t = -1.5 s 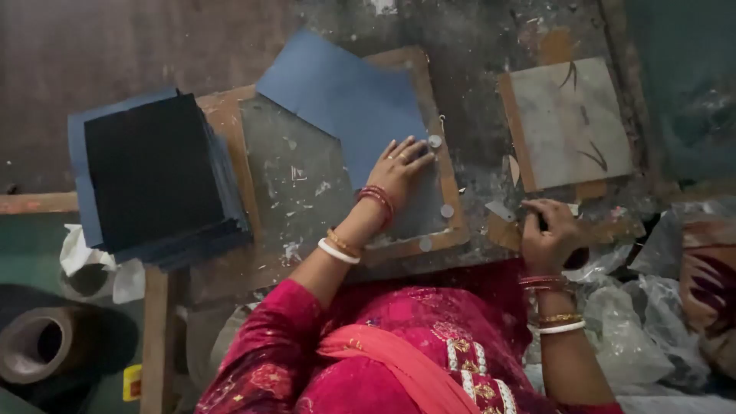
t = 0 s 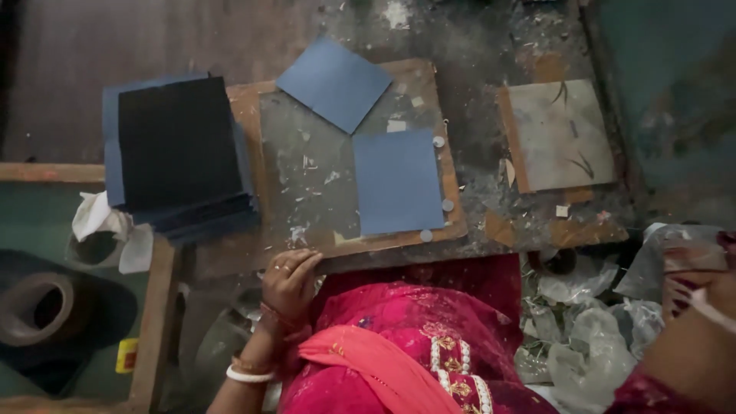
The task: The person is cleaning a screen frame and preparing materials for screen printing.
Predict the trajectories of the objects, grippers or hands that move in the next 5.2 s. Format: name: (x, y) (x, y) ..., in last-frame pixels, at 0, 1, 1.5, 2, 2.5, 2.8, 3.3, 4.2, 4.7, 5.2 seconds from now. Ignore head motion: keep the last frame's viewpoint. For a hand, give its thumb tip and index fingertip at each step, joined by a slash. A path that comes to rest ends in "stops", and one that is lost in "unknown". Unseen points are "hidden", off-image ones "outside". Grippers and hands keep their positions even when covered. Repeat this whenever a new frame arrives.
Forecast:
wooden screen frame with green mesh: hidden (457, 155) (455, 146) (441, 144) (439, 142) (439, 145) (445, 137) (443, 157) (477, 141) (427, 165)
brown base board with grey plate: (328, 167) (277, 207) (275, 199) (278, 187) (279, 183) stops
left hand: (307, 267)/(317, 255) (241, 296)/(188, 263) (248, 294)/(201, 255) (267, 279)/(219, 241) (276, 274)/(223, 237) (276, 269)/(225, 231) (287, 264)/(274, 251) (315, 273)/(304, 252) (318, 267)/(314, 247) (317, 267)/(313, 246)

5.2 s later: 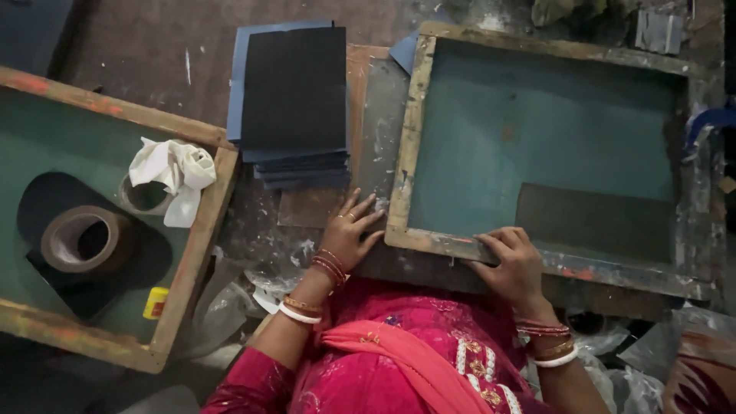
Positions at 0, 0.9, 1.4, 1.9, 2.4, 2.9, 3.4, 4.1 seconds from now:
wooden screen frame with green mesh: (550, 155) (555, 162) (559, 154) (567, 148) (557, 166) stops
left hand: (381, 235)/(381, 214) (345, 229)/(345, 212) (357, 228)/(361, 210) (442, 177)/(442, 154) (445, 139)/(448, 114) (433, 163)/(436, 137) (442, 162)/(442, 127) (447, 168)/(444, 128)
right hand: (470, 260)/(481, 237) (477, 266)/(483, 244) (476, 264)/(488, 237) (559, 239)/(562, 228) (561, 236)/(560, 225) (501, 169)/(519, 142) (503, 175)/(514, 147) (507, 166)/(516, 140)

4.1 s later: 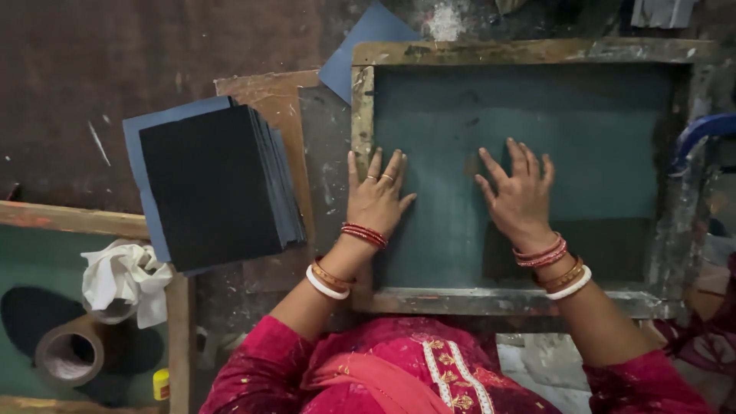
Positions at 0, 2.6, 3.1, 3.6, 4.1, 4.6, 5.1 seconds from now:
wooden screen frame with green mesh: (523, 178) hidden hidden outside (672, 304) (538, 204) (536, 198)
blue sheet: hidden (460, 221) (456, 175) (463, 221) (457, 231) stops
left hand: (412, 195)/(400, 153) (485, 248)/(503, 227) (478, 198)/(495, 171) (473, 250)/(496, 228) (463, 320)/(492, 312) (347, 280)/(353, 262) (390, 152)/(403, 122)

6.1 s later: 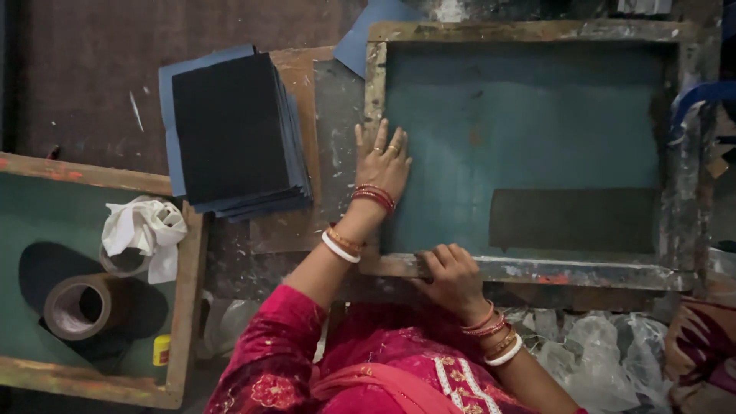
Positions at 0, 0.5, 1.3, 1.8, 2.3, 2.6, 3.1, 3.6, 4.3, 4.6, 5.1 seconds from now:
wooden screen frame with green mesh: (529, 154) (526, 155) hidden hidden (727, 174) (592, 172) (532, 166) (532, 156) stops
left hand: (410, 159)/(403, 133) (411, 161)/(407, 130) (483, 159)/(503, 146) (511, 166)/(524, 148) (497, 163)/(517, 150) (458, 145)/(480, 122) (384, 197)/(395, 181) (402, 143)/(414, 115) (406, 148)/(419, 124) (413, 150)/(419, 125) (406, 153)/(413, 128)

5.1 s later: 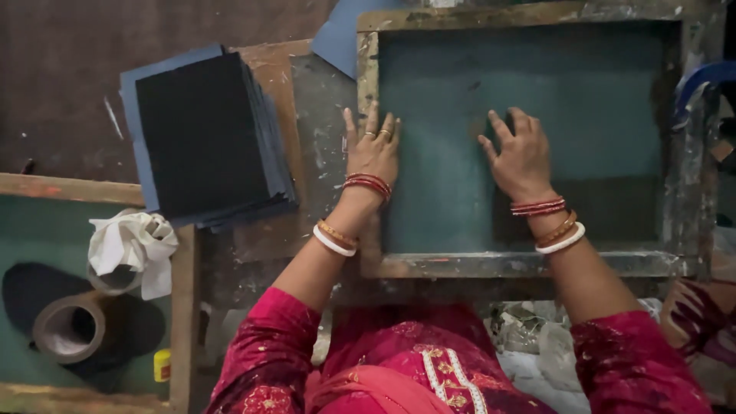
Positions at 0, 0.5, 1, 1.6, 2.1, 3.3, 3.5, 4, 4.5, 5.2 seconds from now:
left hand: (391, 146)/(396, 119) (382, 207)/(392, 182) (391, 241)/(396, 211) (408, 246)/(399, 215) (408, 244)/(395, 213) (412, 244)/(393, 215) (412, 249)/(393, 219) (415, 244)/(396, 210) (404, 163)/(397, 144) (263, 311)/(261, 308)
right hand: (482, 140)/(493, 114) (481, 145)/(490, 118) (471, 216)/(488, 184) (468, 252)/(485, 222) (474, 247)/(486, 222) (469, 247)/(484, 221) (468, 249)/(482, 222) (469, 249)/(484, 220) (470, 263)/(486, 233) (527, 206)/(531, 203)

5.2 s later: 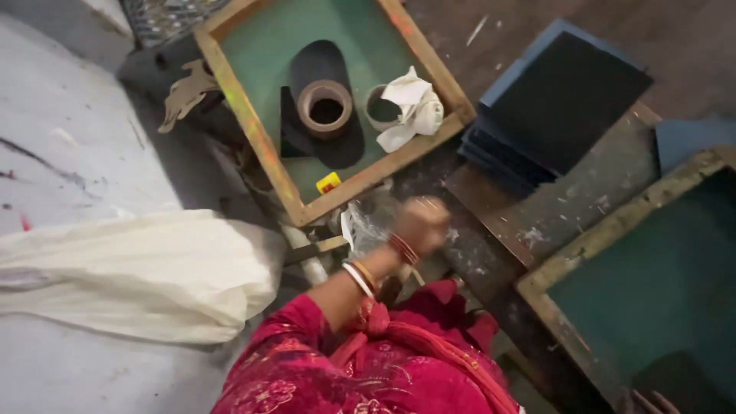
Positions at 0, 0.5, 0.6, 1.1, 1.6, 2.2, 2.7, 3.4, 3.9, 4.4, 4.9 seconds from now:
long cream cloth strip: (414, 101) (408, 71) (412, 52) (427, 23) (349, 65) stops
small white rag: (397, 136) (397, 136) (397, 136) (397, 136) (409, 138) (438, 206) (543, 243) (650, 367) outside outside outside
left hand: (450, 225)/(449, 221) (388, 40)/(383, 30) (377, 12)/(367, 6) outside (385, 121)/(376, 119) (424, 172)/(434, 165) (567, 253)/(576, 206) (679, 360)/(691, 358) outside outside outside
right hand: (666, 384)/(671, 387) (561, 313)/(566, 324) (566, 314)/(569, 322) (457, 200)/(458, 182) (428, 232)/(428, 221) (483, 216)/(484, 201) (552, 288)/(549, 281) outside outside outside outside

